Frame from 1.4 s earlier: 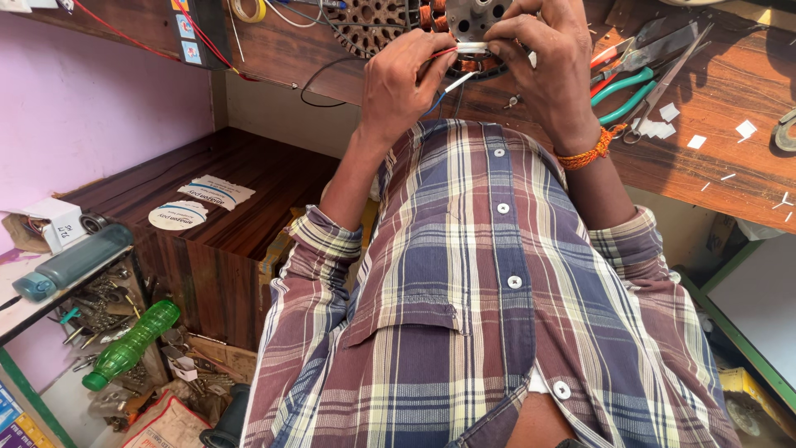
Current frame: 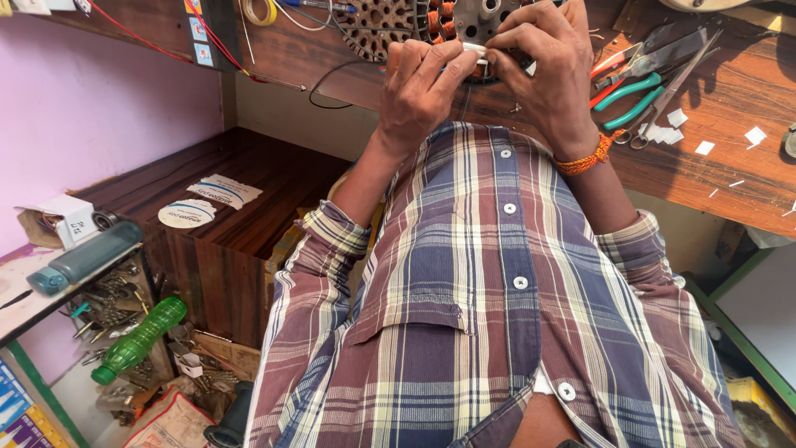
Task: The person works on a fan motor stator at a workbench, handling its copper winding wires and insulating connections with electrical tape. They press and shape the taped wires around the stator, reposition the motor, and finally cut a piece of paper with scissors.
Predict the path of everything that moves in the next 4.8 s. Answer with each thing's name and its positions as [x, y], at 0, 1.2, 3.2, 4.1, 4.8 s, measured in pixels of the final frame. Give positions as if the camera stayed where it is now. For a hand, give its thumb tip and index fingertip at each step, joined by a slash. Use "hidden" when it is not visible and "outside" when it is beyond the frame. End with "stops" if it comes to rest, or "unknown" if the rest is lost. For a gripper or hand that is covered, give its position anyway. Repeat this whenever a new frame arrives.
fan motor stator with copper windings: [483, 25] [471, 11] stops
metal scissors: [663, 97] hidden hidden [594, 165] [517, 172]
white piece of paper: hidden hidden hidden [479, 40] [560, 109]
left hand: [467, 66]/[473, 48] [438, 82]/[454, 72] unknown
right hand: [495, 57]/[497, 51] [603, 118]/[604, 116] [602, 137]/[609, 134] [560, 179]/[608, 169] [461, 222]/[469, 171]

